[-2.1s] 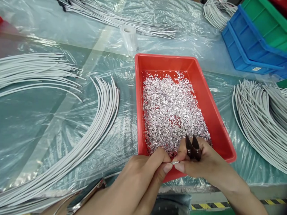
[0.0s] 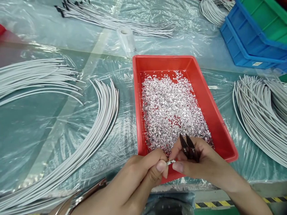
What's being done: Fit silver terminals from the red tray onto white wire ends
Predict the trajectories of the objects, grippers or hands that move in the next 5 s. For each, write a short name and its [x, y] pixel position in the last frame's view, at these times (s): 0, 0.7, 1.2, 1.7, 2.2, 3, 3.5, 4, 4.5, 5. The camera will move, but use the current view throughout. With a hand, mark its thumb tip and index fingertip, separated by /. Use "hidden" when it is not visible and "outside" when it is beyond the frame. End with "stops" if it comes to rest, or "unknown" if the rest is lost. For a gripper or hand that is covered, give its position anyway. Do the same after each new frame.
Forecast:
black thread snips: [190, 150] [195, 158] [196, 162] [194, 163] [193, 167] [204, 132] [198, 134] [192, 135] [193, 140] [188, 141]
white wire: [170, 162] [170, 172] [173, 179] [174, 184] [174, 189] [107, 183] outside hidden hidden hidden
white wire: hidden hidden hidden hidden hidden hidden hidden hidden [93, 140] [124, 148]
left hand: [166, 163]/[161, 184] [166, 171]/[160, 196] [173, 177]/[161, 205] [173, 182]/[159, 214] [173, 188]/outside outside [135, 174]/[137, 171] outside [101, 149]/[100, 149] [119, 157]/[118, 160]
right hand: [171, 173]/[173, 164] [170, 170]/[174, 171] [173, 175]/[175, 178] [173, 185]/[178, 188] [173, 193]/[173, 191] [187, 126]/[193, 133] unknown

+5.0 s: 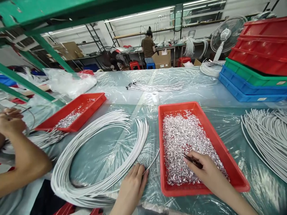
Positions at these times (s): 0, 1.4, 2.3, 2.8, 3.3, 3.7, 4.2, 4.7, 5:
black thread snips: [194, 161] [201, 159] [187, 163] stops
white wire: [150, 165] [144, 165] [143, 164] [144, 163] stops
left hand: [148, 170]/[146, 175] [177, 163]/[180, 170] [176, 162]/[176, 171] [176, 163]/[179, 171] [176, 165]/[179, 174] [175, 165]/[178, 174] [176, 163]/[180, 172] stops
right hand: [185, 159]/[193, 168] [194, 159]/[192, 160] [180, 164]/[180, 164] [180, 167]/[181, 167] stops

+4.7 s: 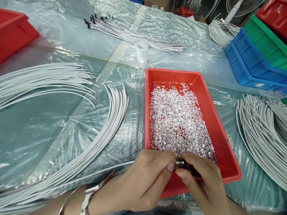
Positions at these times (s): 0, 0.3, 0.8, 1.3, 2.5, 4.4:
black thread snips: [187, 165] [187, 165] [188, 164] [190, 166] [191, 174] [189, 181]
white wire: [117, 166] [117, 167] [115, 167] [113, 169] [112, 173] [107, 165]
left hand: [171, 164]/[175, 178] [170, 165]/[177, 176] [172, 165]/[182, 173] [174, 165]/[181, 178] [170, 175]/[182, 166] [173, 188]/[178, 177]
right hand: [176, 169]/[177, 168] [178, 170]/[179, 170] [179, 168]/[181, 170] [181, 168]/[182, 170] [184, 178]/[178, 177] [181, 185]/[173, 175]

